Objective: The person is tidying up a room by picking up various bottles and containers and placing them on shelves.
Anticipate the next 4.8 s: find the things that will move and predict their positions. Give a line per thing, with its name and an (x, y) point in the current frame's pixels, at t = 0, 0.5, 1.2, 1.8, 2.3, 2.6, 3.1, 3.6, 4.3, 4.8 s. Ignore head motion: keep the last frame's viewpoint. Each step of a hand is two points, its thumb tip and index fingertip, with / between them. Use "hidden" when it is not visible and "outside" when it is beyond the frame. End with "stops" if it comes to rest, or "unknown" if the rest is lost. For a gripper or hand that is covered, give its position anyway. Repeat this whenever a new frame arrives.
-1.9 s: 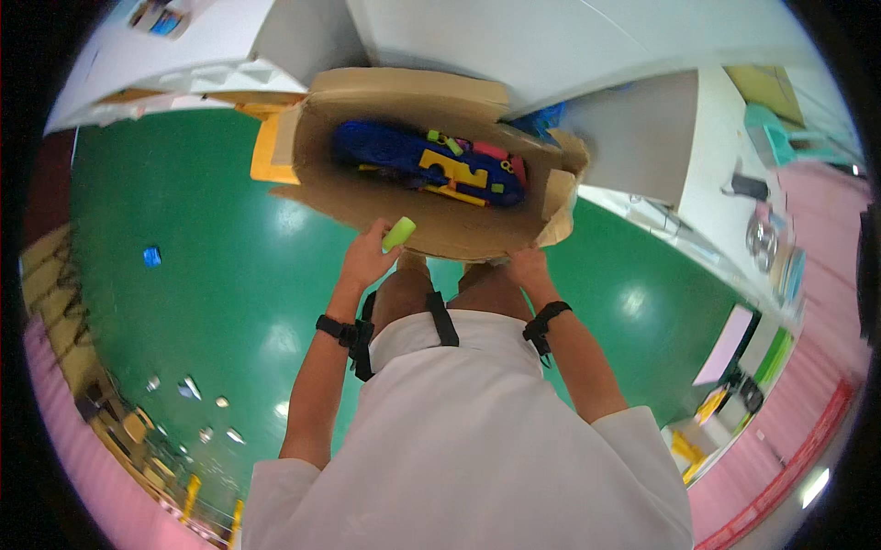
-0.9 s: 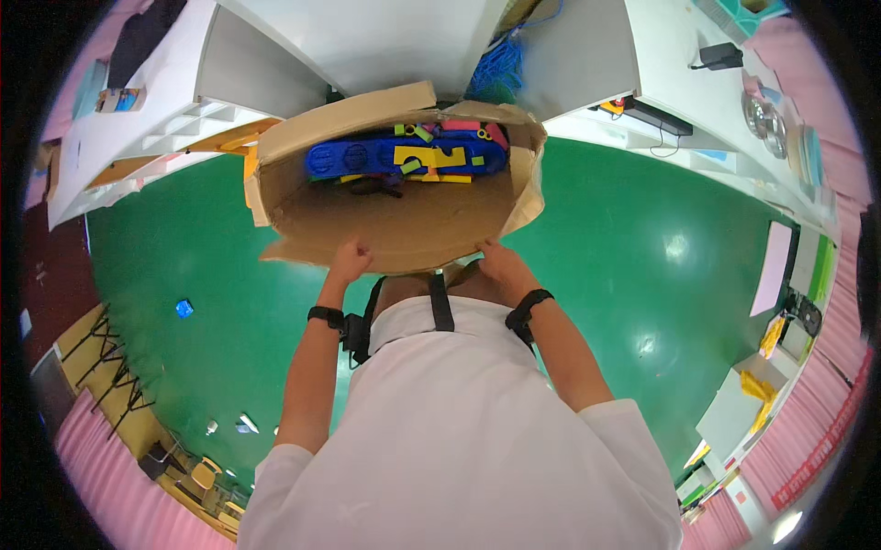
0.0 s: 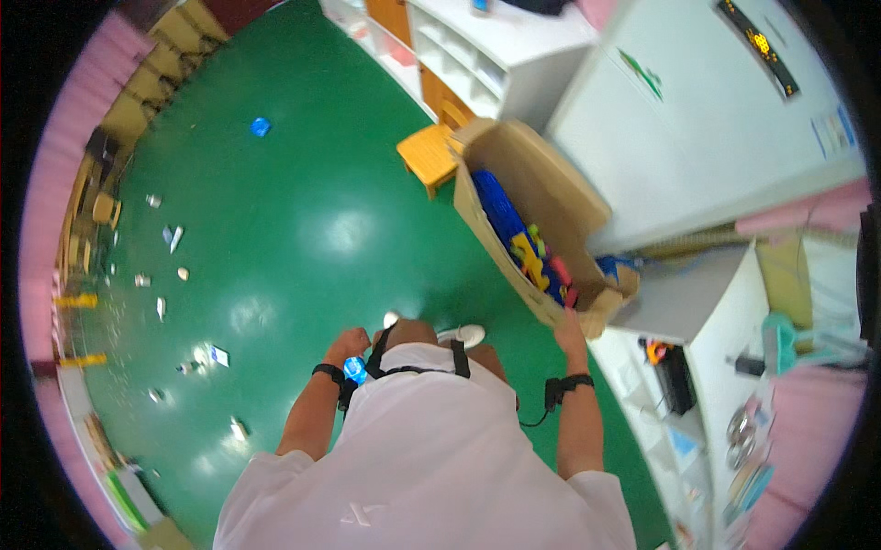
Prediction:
left hand: (364, 341)/(361, 342) (315, 390)/(315, 391) (276, 375)/(283, 376) (257, 392)/(262, 392) (181, 377)/(186, 377) (160, 373)/(164, 373) (153, 372)/(156, 371) (130, 387)/(133, 387) (122, 395)/(124, 394) (111, 420)/(113, 419)
right hand: (553, 321)/(560, 303) (496, 334)/(496, 333) (417, 248)/(415, 248) (204, 230)/(207, 230) (196, 249)/(201, 249) (170, 249)/(174, 249) (123, 286)/(126, 285) (118, 301)/(121, 299) (95, 338)/(96, 337) (99, 355)/(100, 354)

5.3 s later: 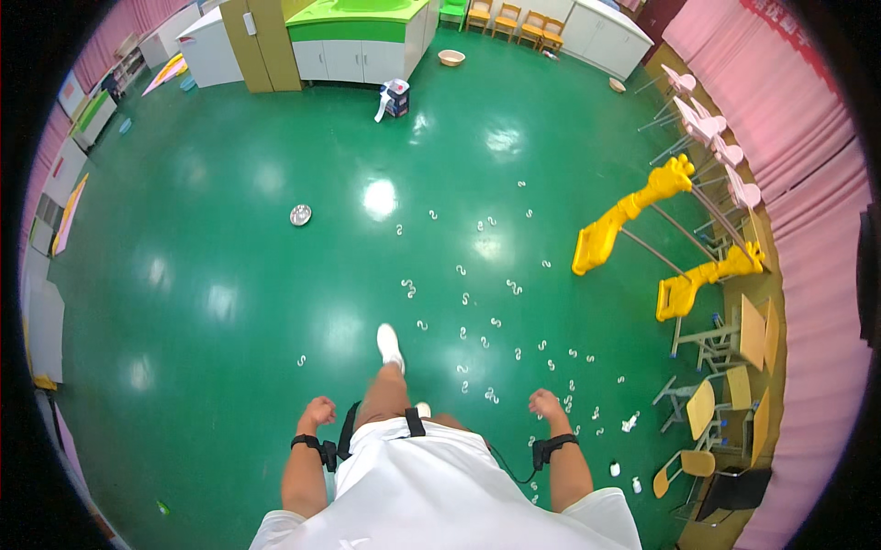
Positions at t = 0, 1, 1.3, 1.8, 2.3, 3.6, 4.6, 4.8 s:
left hand: (331, 402)/(332, 402) (410, 136)/(409, 140) (432, 117)/(430, 121) (486, 58)/(484, 60) (523, 50)/(522, 52) (595, 50)/(594, 51) (652, 62)/(649, 63) (656, 62)/(653, 64)
right hand: (532, 397)/(529, 396) (542, 194)/(541, 199) (557, 121)/(556, 125) (558, 127)/(555, 132) (600, 94)/(597, 96) (641, 90)/(639, 91) (672, 87)/(671, 89) (675, 82)/(675, 86)

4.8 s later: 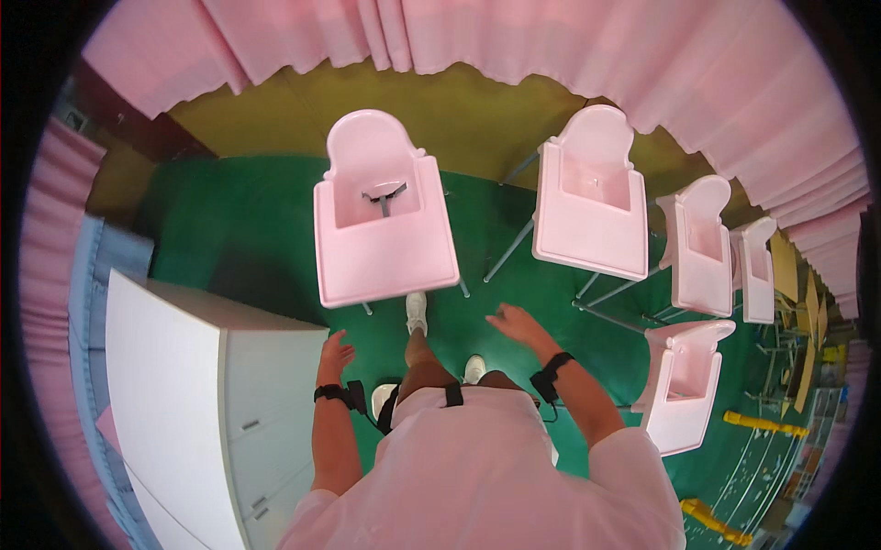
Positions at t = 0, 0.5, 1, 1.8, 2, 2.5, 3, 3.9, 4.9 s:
pink high chair with gray straps: (383, 213) (386, 204) (399, 180) (439, 161) (436, 162) (436, 162) (436, 162) hidden hidden
left hand: (344, 331)/(343, 330) (339, 296)/(343, 299) (345, 271)/(346, 271) (372, 236)/(368, 244) (368, 233)/(360, 244) (372, 226)/(359, 244) (469, 292)/(454, 295) (584, 432)/(585, 421) (419, 531)/(422, 528)
right hand: (490, 320)/(503, 316) (441, 278)/(460, 266) (452, 272)/(465, 265) (484, 279)/(493, 286) (489, 305)/(490, 304) (504, 383)/(502, 372) (454, 471)/(451, 468) (401, 448)/(402, 442) (401, 443)/(400, 442)

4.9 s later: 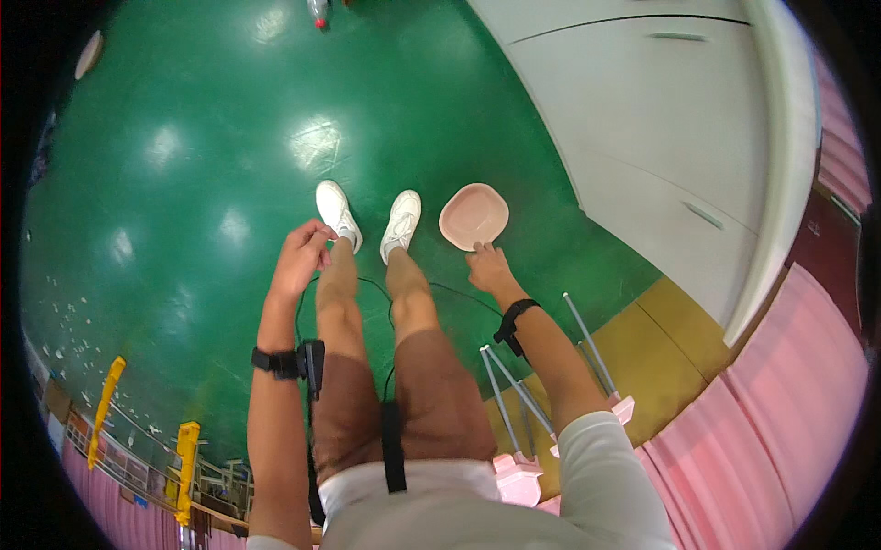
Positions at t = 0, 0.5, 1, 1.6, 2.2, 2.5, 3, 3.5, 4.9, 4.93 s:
beige plastic basin: (474, 217) (487, 223) (580, 307) (526, 206) outside hidden hidden hidden hidden hidden
left hand: (325, 228)/(332, 238) (363, 201)/(363, 209) (285, 241)/(287, 241) (169, 319)/(179, 314) (122, 233)/(133, 230) (83, 233)/(91, 230) (45, 237)/(50, 232) (43, 255)/(47, 251) unknown
right hand: (475, 266)/(472, 256) (475, 197)/(473, 191) (573, 316)/(576, 316) (561, 244)/(569, 249) unknown

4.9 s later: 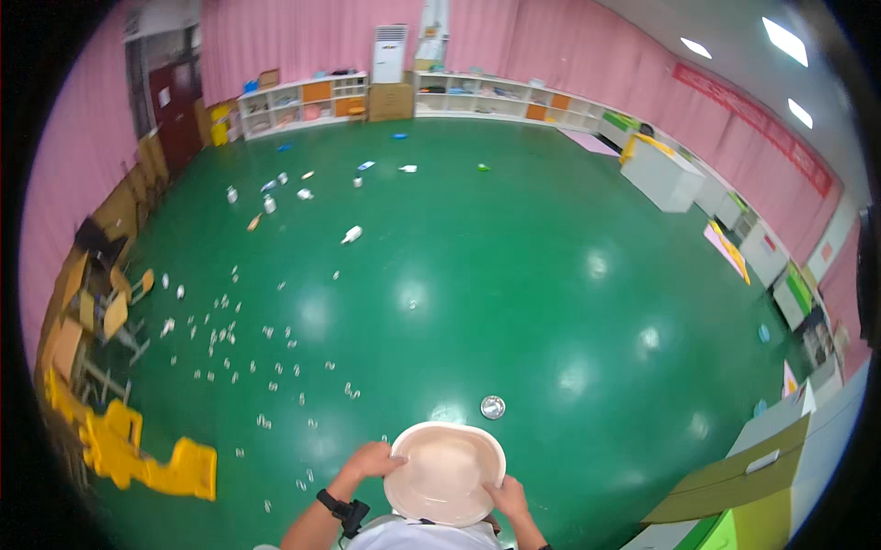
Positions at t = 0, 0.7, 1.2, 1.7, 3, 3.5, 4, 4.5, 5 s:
beige plastic basin: (445, 473) (476, 289) (486, 216) (483, 173) (466, 121) (465, 109) (469, 99) (473, 93) (482, 92)
left hand: (404, 458)/(388, 466) (445, 286)/(442, 292) (468, 205)/(462, 210) (464, 168)/(458, 175) (456, 118)/(454, 122) (457, 104)/(452, 107) (462, 97)/(459, 101) (468, 88)/(467, 92) (476, 89)/(475, 92)
right hand: (484, 481)/(491, 478) (510, 285)/(511, 288) (508, 223)/(509, 230) (501, 170)/(503, 178) (477, 120)/(478, 125) (474, 111)/(475, 116) (478, 99)/(478, 101) (481, 96)/(481, 98) (489, 92)/(490, 95)

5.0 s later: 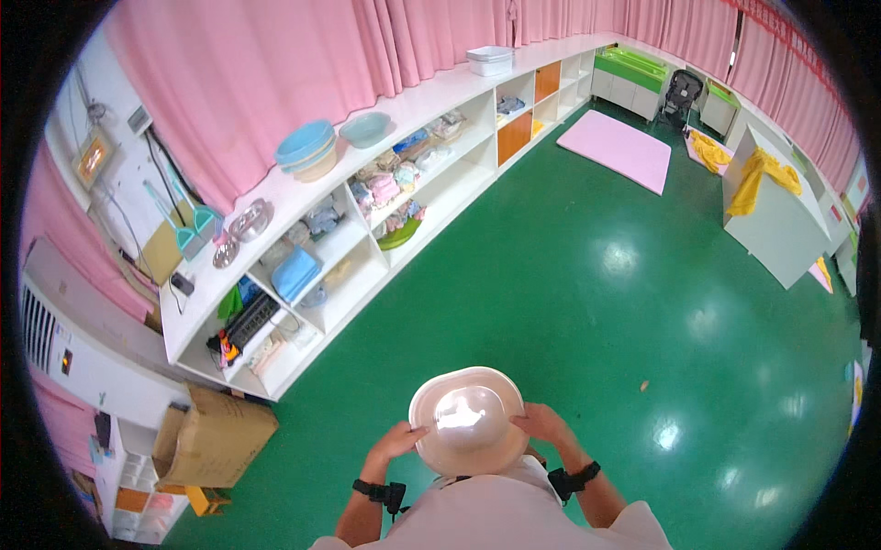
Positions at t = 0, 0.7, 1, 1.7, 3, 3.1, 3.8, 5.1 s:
beige plastic basin: (468, 421) (408, 240) (379, 140) (366, 135) hidden hidden hidden hidden
left hand: (427, 426)/(426, 434) (375, 260)/(375, 257) (354, 160)/(345, 150) (361, 146)/(352, 142) (442, 418)/(445, 419) (443, 420)/(446, 420) outside unknown
right hand: (512, 418)/(516, 408) (443, 229)/(446, 225) (409, 135)/(410, 124) (389, 135)/(382, 129) (297, 338)/(301, 337) (288, 348)/(292, 348) (291, 514)/(293, 510) outside

